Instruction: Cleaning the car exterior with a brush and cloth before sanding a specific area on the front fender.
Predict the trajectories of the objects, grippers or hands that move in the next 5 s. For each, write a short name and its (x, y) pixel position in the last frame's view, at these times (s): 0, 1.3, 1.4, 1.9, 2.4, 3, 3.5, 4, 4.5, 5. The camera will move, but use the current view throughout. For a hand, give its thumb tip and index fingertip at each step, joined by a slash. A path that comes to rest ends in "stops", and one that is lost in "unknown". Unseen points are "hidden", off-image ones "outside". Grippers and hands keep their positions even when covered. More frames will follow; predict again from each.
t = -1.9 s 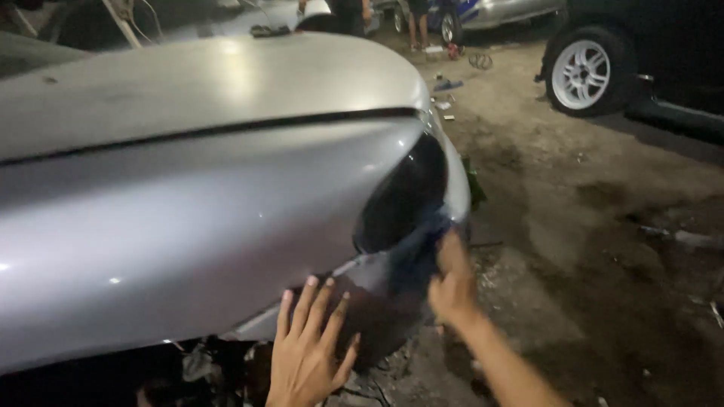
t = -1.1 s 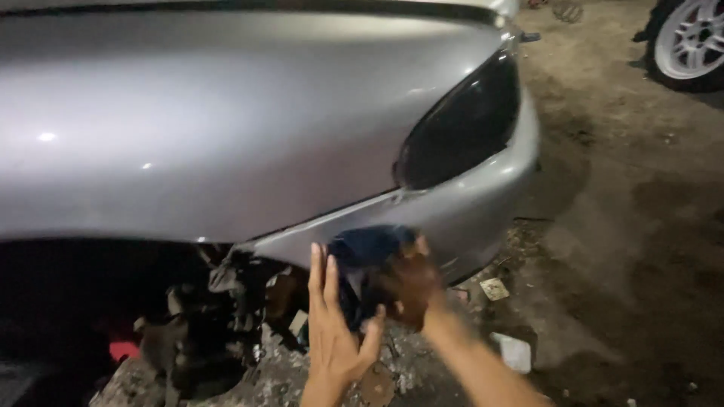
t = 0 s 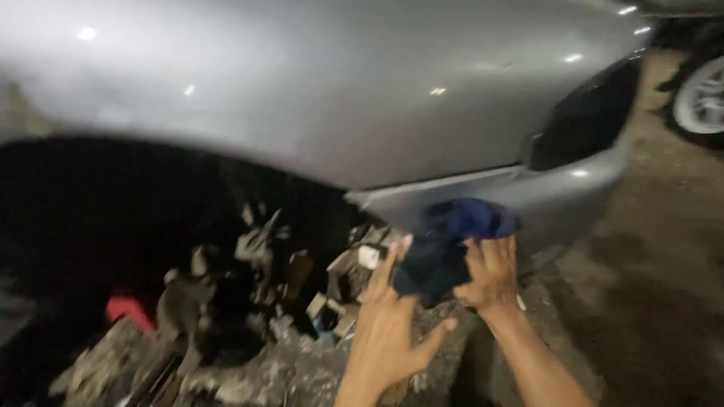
dark blue cloth: (452, 243) (557, 232) (531, 221) (521, 264) (540, 261) (544, 183) (384, 209) (431, 199) (550, 157) (561, 102)
left hand: (455, 320)/(425, 271) (418, 295)/(414, 280) (418, 293)/(407, 279) (438, 313)/(422, 273) (434, 313)/(423, 288) (429, 317)/(419, 302) (393, 292)/(391, 293) (400, 294)/(397, 296) (409, 300)/(408, 306) (424, 298)/(423, 307)
right hand: (455, 280)/(473, 225) (541, 228)/(537, 221) (488, 236)/(497, 221) (481, 288)/(501, 282) (471, 278)/(483, 269) (481, 228)/(516, 208) (423, 238)/(402, 219) (422, 243)/(429, 223) (514, 198)/(564, 172) (535, 150)/(592, 85)

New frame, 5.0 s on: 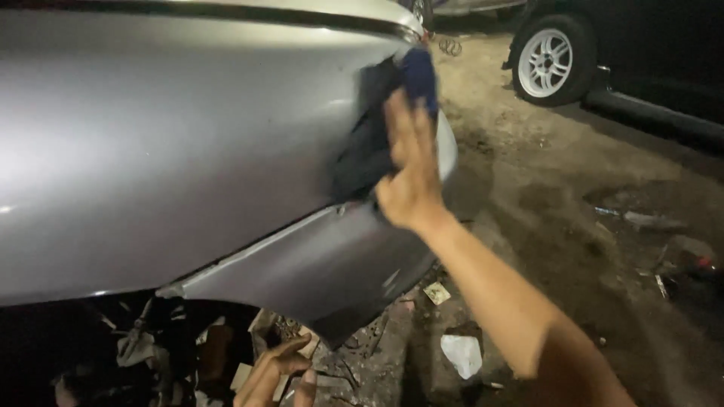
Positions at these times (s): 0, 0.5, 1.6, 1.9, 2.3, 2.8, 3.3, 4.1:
dark blue cloth: (382, 122) (404, 145) (361, 62) (378, 64) (384, 64) (390, 157) (415, 209) (426, 267)
left hand: (310, 357)/(316, 365) (369, 247)/(363, 197) (387, 253)/(358, 209) (390, 251)/(364, 206) (388, 250)/(364, 203) stops
right hand: (381, 168)/(397, 104) (394, 165)/(418, 132) (344, 100)/(366, 54) (362, 112)/(394, 67) (372, 85)/(392, 50) (380, 189)/(382, 143) (420, 224)/(430, 190) (419, 250)/(433, 234)

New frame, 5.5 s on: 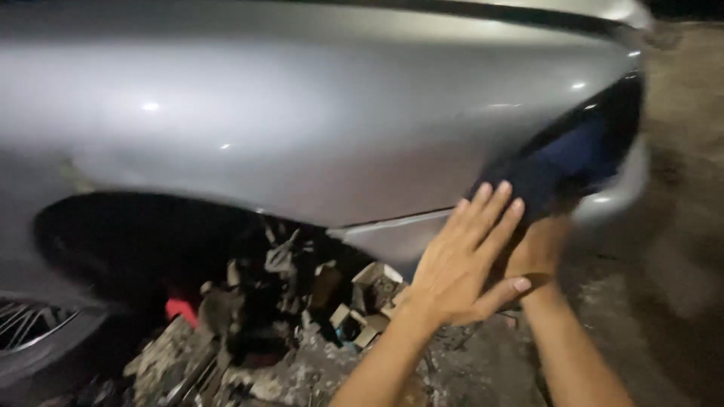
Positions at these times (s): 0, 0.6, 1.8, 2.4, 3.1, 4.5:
dark blue cloth: (543, 181) (330, 158) (201, 156) (207, 77) hidden (392, 121)
left hand: (526, 280)/(522, 203) (308, 347)/(329, 306) (220, 289)/(194, 208) (219, 203)/(153, 137) (305, 210)/(263, 136) (368, 209)/(337, 140)
right hand: (513, 197)/(542, 162) (311, 209)/(327, 159) (225, 194)/(181, 155) (222, 143)/(209, 97) unknown

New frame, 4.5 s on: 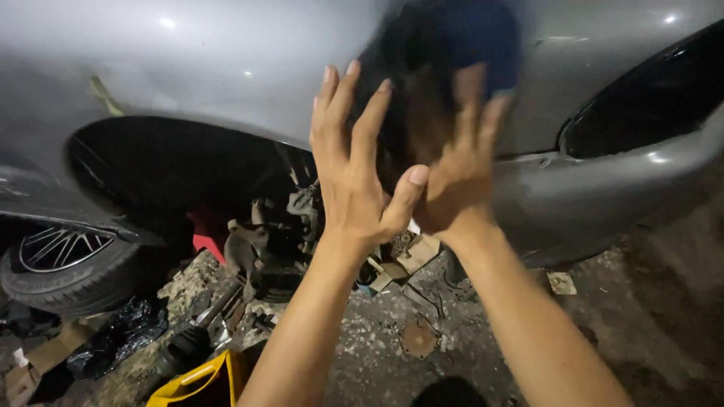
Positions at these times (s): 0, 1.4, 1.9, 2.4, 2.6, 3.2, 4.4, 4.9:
dark blue cloth: (447, 68) (393, 96) (485, 97) (623, 104) (509, 111) (599, 38) (609, 56) (591, 66)
left hand: (421, 167)/(391, 87) (371, 173)/(368, 118) (455, 152)/(454, 90) (503, 168)/(518, 120) (542, 167)/(541, 103) (556, 113)/(542, 27) (627, 125)/(680, 60) (605, 121)/(657, 53)
right hand: (452, 128)/(480, 72) (360, 166)/(364, 113) (459, 177)/(467, 131) (555, 167)/(569, 152) (485, 173)/(492, 120) (588, 77)/(613, 27) (643, 130)/(661, 117) (663, 128)/outside

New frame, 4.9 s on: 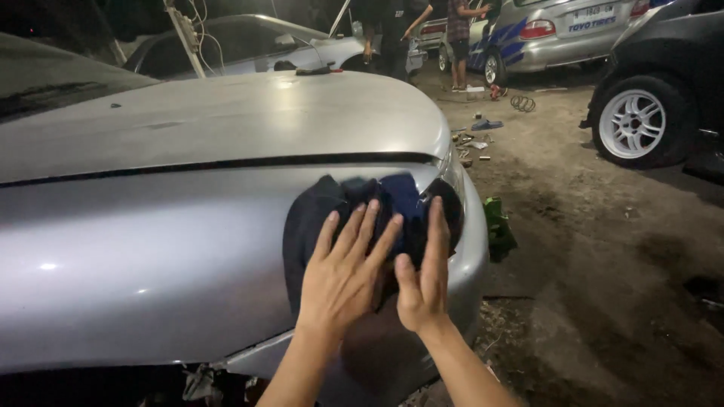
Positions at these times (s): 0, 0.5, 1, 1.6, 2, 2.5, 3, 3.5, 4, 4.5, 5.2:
dark blue cloth: (353, 226) (286, 233) (235, 224) (191, 231) (244, 209) (362, 215) (399, 212) (464, 210) (454, 253) (437, 306) (410, 244)
left hand: (379, 257)/(384, 213) (326, 238)/(312, 196) (277, 216)/(263, 181) (209, 236)/(193, 202) (283, 206)/(258, 176) (377, 221)/(372, 174) (405, 262)/(399, 212) (391, 270)/(383, 225) (400, 281)/(398, 239) (414, 320)/(416, 275) (395, 356)/(384, 299)
right hand: (409, 255)/(441, 211) (439, 244)/(479, 222) (474, 249)/(506, 237) (447, 261)/(477, 235) (437, 258)/(464, 226) (446, 257)/(476, 226) (423, 225)/(445, 197) (451, 224)/(463, 203) (416, 302)/(452, 241) (419, 323)/(427, 291) (389, 278)/(390, 245)

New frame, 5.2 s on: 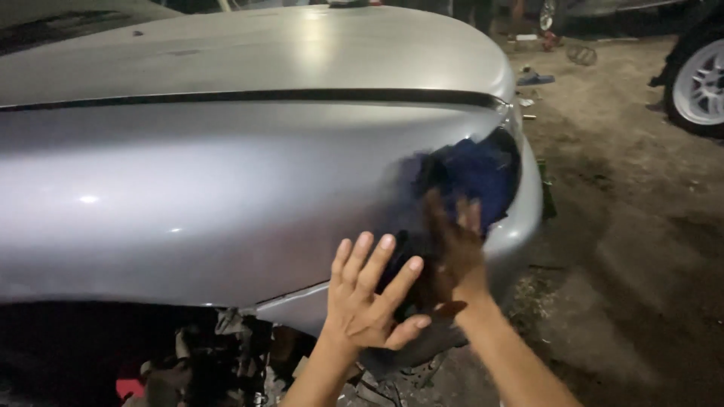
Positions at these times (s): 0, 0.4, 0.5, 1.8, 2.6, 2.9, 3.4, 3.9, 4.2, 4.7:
dark blue cloth: (447, 203) (352, 176) (329, 184) (392, 235) (409, 237) (408, 242) (404, 235) (405, 184) (405, 184) (386, 216)
left hand: (426, 321)/(418, 262) (348, 315)/(316, 244) (324, 319)/(288, 246) (325, 225)/(341, 199) (315, 228)/(342, 204) (329, 225)/(342, 205) (341, 233)/(334, 199) (387, 249)/(373, 222) (384, 256)/(369, 225) (278, 224)/(249, 192)
right hand: (420, 239)/(425, 204) (317, 226)/(310, 185) (306, 241)/(290, 198) (380, 293)/(366, 250) (388, 278)/(393, 230) (384, 285)/(392, 231) (400, 275)/(386, 222) (359, 179)/(382, 183) (348, 181)/(381, 183) (328, 209)/(328, 198)

